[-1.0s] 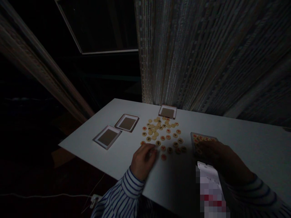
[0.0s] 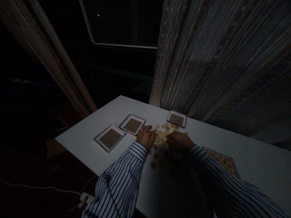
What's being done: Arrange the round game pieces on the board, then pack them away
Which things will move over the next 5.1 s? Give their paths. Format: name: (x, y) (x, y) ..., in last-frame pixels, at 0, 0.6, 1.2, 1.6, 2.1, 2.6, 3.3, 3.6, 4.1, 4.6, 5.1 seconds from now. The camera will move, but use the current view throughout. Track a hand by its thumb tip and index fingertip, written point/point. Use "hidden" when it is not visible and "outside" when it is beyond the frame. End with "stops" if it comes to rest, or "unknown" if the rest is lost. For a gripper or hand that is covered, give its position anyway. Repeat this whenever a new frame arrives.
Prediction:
round wooden game piece with dark character: hidden hidden hidden (157, 129) (160, 131) (164, 138) (182, 144) (195, 150) (209, 158) (223, 164) (227, 166)
left hand: (154, 133)/(155, 133) (155, 134)/(156, 135) (154, 133)/(155, 134) (153, 128)/(156, 127) (159, 130)/(159, 128) (164, 138)/(163, 134) (181, 145)/(180, 141) (193, 148)/(192, 144) (210, 157)/(207, 154) (224, 163)/(223, 161) (225, 162)/(225, 161)
right hand: (168, 141)/(168, 139) (158, 136)/(157, 134) (157, 136)/(157, 134) (157, 132)/(158, 130) (158, 134)/(160, 129) (164, 141)/(163, 135) (181, 150)/(183, 143) (196, 156)/(195, 148) (209, 162)/(205, 154) (219, 170)/(215, 158) (234, 169)/(229, 159)

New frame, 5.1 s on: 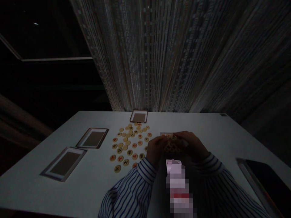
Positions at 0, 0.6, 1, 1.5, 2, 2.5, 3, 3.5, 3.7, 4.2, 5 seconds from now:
left hand: (167, 139)/(168, 138) (165, 146)/(167, 143) (165, 146)/(167, 146) stops
right hand: (174, 142)/(172, 136) (182, 140)/(181, 136) (183, 144)/(182, 140) (183, 145)/(181, 142) (183, 145)/(180, 142) (183, 144)/(180, 142) (185, 145)/(180, 143) (185, 146)/(180, 144) (186, 147)/(181, 144) (186, 149)/(184, 147) (186, 151)/(184, 149)

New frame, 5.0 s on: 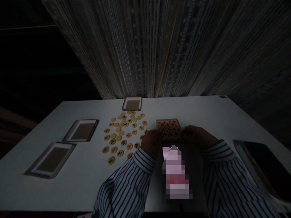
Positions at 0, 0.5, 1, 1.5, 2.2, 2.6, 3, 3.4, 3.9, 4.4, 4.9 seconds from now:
left hand: (159, 135)/(161, 134) (160, 135)/(161, 133) (160, 135)/(161, 134) (160, 135)/(161, 134) (159, 136)/(161, 133) (159, 137)/(162, 133) (159, 137)/(163, 134) (159, 137)/(162, 134) (160, 137)/(161, 136) (161, 137)/(162, 133) (163, 146)/(166, 142)
right hand: (183, 137)/(181, 135) (182, 131)/(177, 127) (181, 132)/(176, 129) (182, 132)/(176, 129) (182, 128)/(178, 125) (181, 128)/(177, 125) (181, 128)/(177, 125) (181, 128)/(177, 125) (184, 125)/(181, 125) (184, 124)/(183, 125) (185, 124)/(183, 122)

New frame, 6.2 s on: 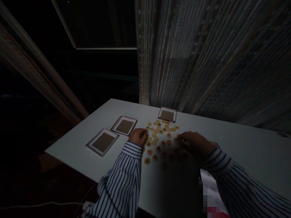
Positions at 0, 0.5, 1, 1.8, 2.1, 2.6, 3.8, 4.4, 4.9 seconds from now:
left hand: (145, 133)/(147, 131) (147, 138)/(150, 135) (146, 135)/(149, 132) (152, 138)/(154, 131) (156, 139)/(155, 132) (156, 139)/(156, 134) (155, 145)/(154, 141) (155, 145)/(155, 140) (153, 140)/(153, 134)
right hand: (180, 142)/(177, 140) (158, 144)/(156, 141) (154, 143)/(154, 143) (155, 136)/(157, 135) (156, 132)/(158, 133) (156, 133)/(158, 135) (160, 139)/(158, 138) (158, 141)/(156, 138) (157, 136)/(157, 136)

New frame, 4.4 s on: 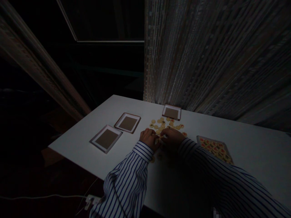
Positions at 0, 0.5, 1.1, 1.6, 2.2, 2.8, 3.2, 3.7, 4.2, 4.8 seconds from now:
left hand: (159, 143)/(159, 138) (158, 138)/(158, 132) (162, 135)/(161, 129) (162, 135)/(162, 130) (164, 136)/(164, 133) (164, 136)/(164, 134) (154, 136)/(153, 132) (156, 137)/(154, 134) (157, 137)/(154, 135) (155, 132)/(154, 130)
right hand: (163, 139)/(161, 136) (162, 134)/(161, 134) (165, 129)/(163, 131) (164, 129)/(163, 131) (181, 126)/(180, 128) (186, 128)/(184, 129) (178, 129)/(177, 130) (176, 130)/(175, 131) stops

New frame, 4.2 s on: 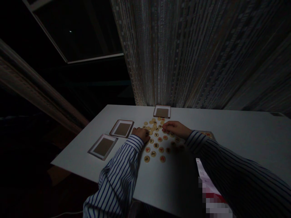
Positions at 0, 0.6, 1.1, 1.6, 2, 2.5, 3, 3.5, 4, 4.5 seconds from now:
round wooden game piece with red character: hidden (148, 129) (147, 128) (143, 129) (143, 129) (143, 128) (146, 134) (145, 136) (146, 136) hidden
left hand: (150, 137)/(148, 136) (147, 133)/(147, 131) (146, 127)/(146, 125) (142, 129)/(142, 126) (142, 130)/(142, 126) (139, 126)/(139, 126) (133, 125)/(132, 125) (135, 126)/(135, 125) (137, 127)/(137, 125) (144, 130)/(144, 127)
right hand: (163, 128)/(162, 129) (163, 128)/(162, 129) (162, 128)/(162, 129) (158, 129)/(158, 130) (146, 131)/(145, 129) (145, 131)/(144, 130) (147, 136)/(146, 136) (146, 137)/(146, 137) (151, 129)/(151, 130) (165, 125)/(164, 124)

